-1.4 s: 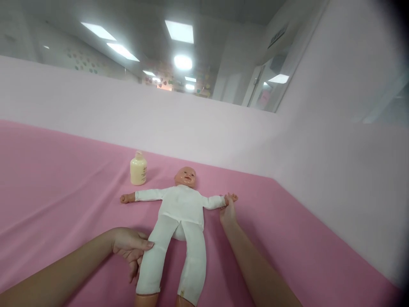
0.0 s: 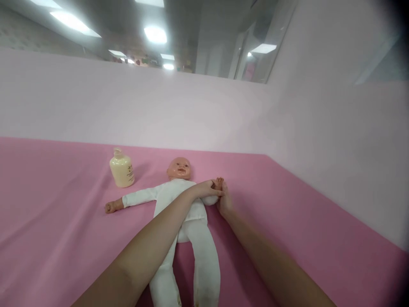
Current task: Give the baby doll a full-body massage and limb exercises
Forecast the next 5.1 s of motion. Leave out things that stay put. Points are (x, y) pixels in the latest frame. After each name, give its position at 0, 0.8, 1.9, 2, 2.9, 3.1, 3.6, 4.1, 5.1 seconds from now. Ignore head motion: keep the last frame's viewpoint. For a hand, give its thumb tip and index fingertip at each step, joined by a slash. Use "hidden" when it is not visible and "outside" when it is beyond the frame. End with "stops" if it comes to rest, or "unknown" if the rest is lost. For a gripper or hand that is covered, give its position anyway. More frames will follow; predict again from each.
left hand: (227, 194)/(220, 190) (221, 197)/(220, 191) (221, 180)/(224, 179) (221, 180)/(224, 179) unknown
right hand: (224, 180)/(214, 177) (222, 179)/(216, 179) (211, 185)/(206, 185) (211, 185)/(206, 185) (217, 183)/(217, 178) (218, 183)/(217, 178) (214, 185)/(210, 184) stops

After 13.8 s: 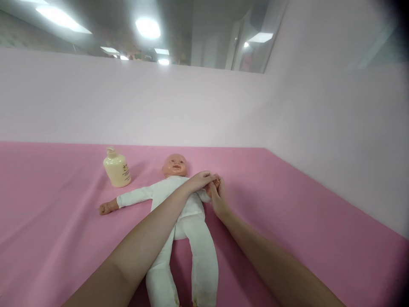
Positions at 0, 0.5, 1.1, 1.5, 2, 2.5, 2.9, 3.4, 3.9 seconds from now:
left hand: (220, 175)/(214, 181) (220, 175)/(214, 181) (220, 176)/(213, 181) (220, 175)/(213, 182) (220, 175)/(212, 181) (220, 175)/(213, 182) (220, 174)/(214, 183) (220, 179)/(210, 184) (219, 192)/(212, 185)
right hand: (211, 181)/(210, 178) (211, 181)/(210, 181) (211, 180)/(210, 180) (211, 180)/(210, 180) (210, 181)/(210, 180) (213, 180)/(210, 180) (215, 179)/(210, 179) (217, 178)/(213, 178) (219, 178)/(215, 179)

